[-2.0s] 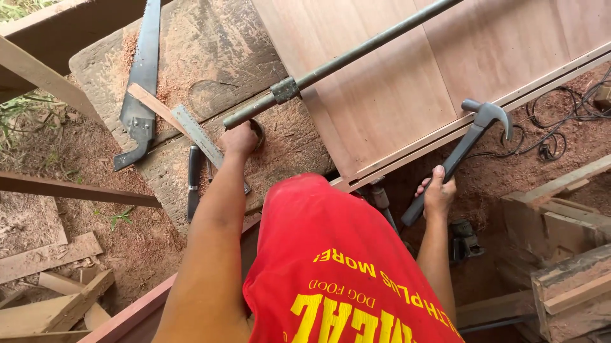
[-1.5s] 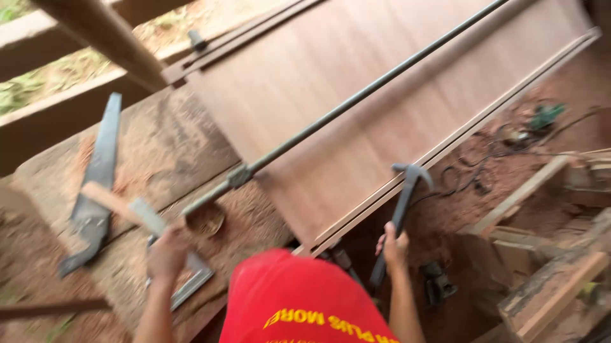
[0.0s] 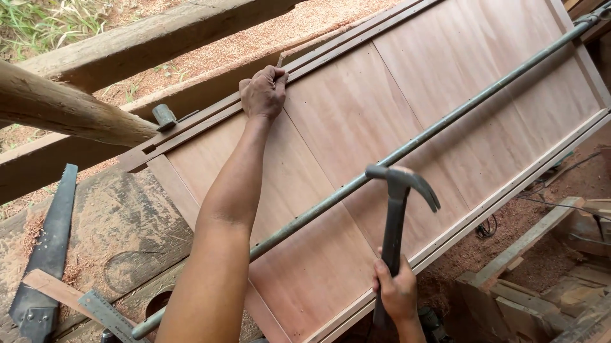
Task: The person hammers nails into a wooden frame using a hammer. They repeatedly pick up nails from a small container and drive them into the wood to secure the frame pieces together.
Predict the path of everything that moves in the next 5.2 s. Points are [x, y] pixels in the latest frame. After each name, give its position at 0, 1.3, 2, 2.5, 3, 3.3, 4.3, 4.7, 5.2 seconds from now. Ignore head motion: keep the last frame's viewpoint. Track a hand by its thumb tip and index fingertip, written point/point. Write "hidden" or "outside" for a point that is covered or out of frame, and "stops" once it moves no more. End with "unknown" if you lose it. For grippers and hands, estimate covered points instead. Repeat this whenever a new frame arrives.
claw hammer with black handle: [394, 227] [323, 102] [330, 111] [309, 116] [323, 108] [315, 119] [410, 282] [407, 281] [389, 290]
left hand: [286, 73]/[283, 77] [273, 89]/[269, 63] [269, 95]/[266, 85] [268, 97]/[261, 81] [271, 98]/[266, 88] [268, 100]/[263, 88] [63, 312]/[60, 306] [153, 308]/[153, 302] [153, 295]/[145, 288]
right hand: [376, 260]/[378, 252] [322, 146]/[332, 143] [323, 150]/[339, 142] [316, 147]/[328, 138] [321, 142]/[334, 136] [324, 148]/[338, 144] [390, 304]/[393, 303] [390, 299]/[394, 304] [374, 309]/[380, 305]

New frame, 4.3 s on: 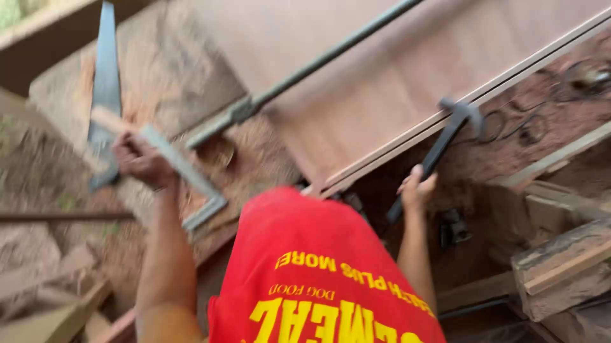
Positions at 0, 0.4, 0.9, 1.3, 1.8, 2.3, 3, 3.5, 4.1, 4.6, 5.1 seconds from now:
claw hammer with black handle: [441, 145] [437, 135] [417, 148] [416, 146] [423, 152] [415, 207] [416, 226] [418, 223] [419, 206] [410, 184] [406, 185]
left hand: [136, 138]/[133, 133] [205, 159]/[204, 156] [204, 155]/[198, 151] [198, 156]/[194, 158] [263, 174]/[262, 168] [398, 138]/[398, 136] [408, 130]/[404, 128] [410, 132]/[407, 131] [407, 137]/[407, 135] [406, 141]/[410, 131] [336, 126]/[339, 116]
right hand: [418, 166]/[421, 167] [417, 153]/[421, 161] [400, 163]/[408, 165] [401, 159]/[402, 168] [410, 163]/[407, 169] [397, 226]/[394, 230] [397, 238]/[393, 240] [398, 236]/[394, 239] [402, 223]/[398, 226] [397, 209]/[407, 208] [396, 210]/[407, 209]

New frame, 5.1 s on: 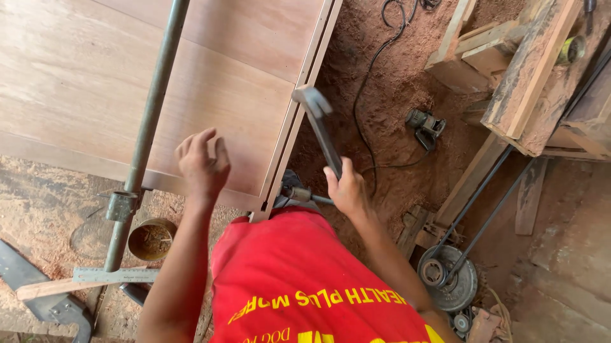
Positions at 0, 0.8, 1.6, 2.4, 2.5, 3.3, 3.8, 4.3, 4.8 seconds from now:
claw hammer with black handle: [324, 138] [388, 146] [349, 130] [337, 126] [341, 123] [334, 121] [327, 132] [326, 134] [334, 134]
left hand: [220, 139]/[213, 129] [219, 166]/[199, 142] [220, 164]/[201, 141] [155, 247]/[150, 246] [136, 261]/[133, 261] [167, 226]/[166, 230] [163, 228]/[159, 236] [147, 245]/[146, 242] [112, 277]/[102, 276]
right hand: [331, 168]/[342, 157] [349, 179]/[355, 169] [333, 162]/[345, 153] [330, 157]/[343, 156] [332, 154]/[343, 154] [328, 156]/[339, 153] [323, 160]/[336, 156] [321, 160]/[332, 153] [328, 160]/[338, 156]

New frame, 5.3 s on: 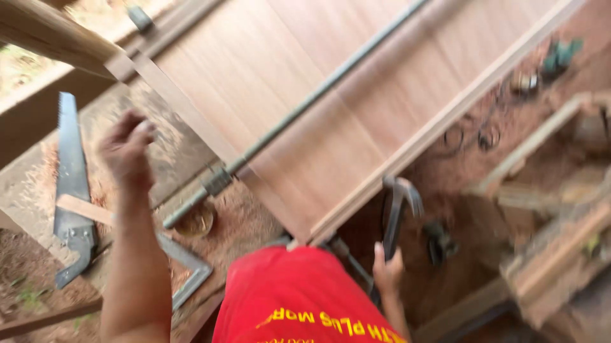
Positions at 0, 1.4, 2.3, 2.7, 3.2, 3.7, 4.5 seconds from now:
claw hammer with black handle: [392, 227] [295, 50] [274, 8] outside [276, 23] [256, 15] [276, 32]
left hand: [144, 124]/[137, 110] outside [235, 22]/outside [235, 24]/[203, 0] [236, 25]/[205, 3] [237, 27]/[204, 2] [236, 33]/[206, 7]
right hand: [378, 245]/[383, 245] [294, 83]/[299, 89] [276, 50]/[289, 43] [283, 47]/[297, 46] [277, 55]/[291, 52] [269, 47]/[281, 43] [277, 51]/[290, 47]

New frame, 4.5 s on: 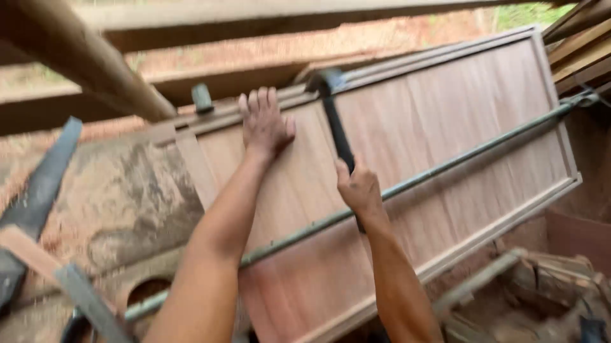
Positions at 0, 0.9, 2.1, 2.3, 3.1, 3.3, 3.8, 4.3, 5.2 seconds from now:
claw hammer with black handle: [338, 133] [377, 295] [395, 299] [395, 299] [386, 295] [383, 294] [389, 302] outside outside
left hand: [287, 109]/[265, 77] [230, 95]/[237, 78] [171, 264]/[172, 257] [163, 270]/[164, 263] [173, 273]/[171, 270] [158, 282]/[157, 273] [286, 311]/[289, 301] [342, 309]/[348, 303] [336, 322]/[334, 319]
right hand: [336, 153]/[347, 149] [366, 316]/[380, 312] [373, 317]/[373, 317] [374, 316]/[374, 315] [365, 312]/[366, 313] [366, 310]/[364, 309] [373, 323]/[370, 322] outside outside

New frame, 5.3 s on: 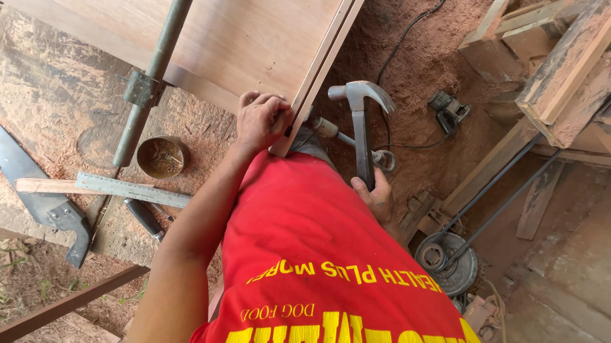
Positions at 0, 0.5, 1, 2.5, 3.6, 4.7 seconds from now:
claw hammer with black handle: [362, 141] [358, 145] [358, 142] [416, 167] [323, 138] [316, 152]
left hand: [290, 112]/[286, 109] [290, 109]/[286, 106] [289, 112]/[286, 109] [241, 95]/[237, 78] [233, 88]/[230, 74] [148, 169]/[151, 168]
right hand: [355, 178]/[359, 169] [353, 180]/[356, 172] [353, 180]/[357, 170] [378, 193]/[389, 172] [334, 167]/[342, 152] [320, 182]/[328, 168]

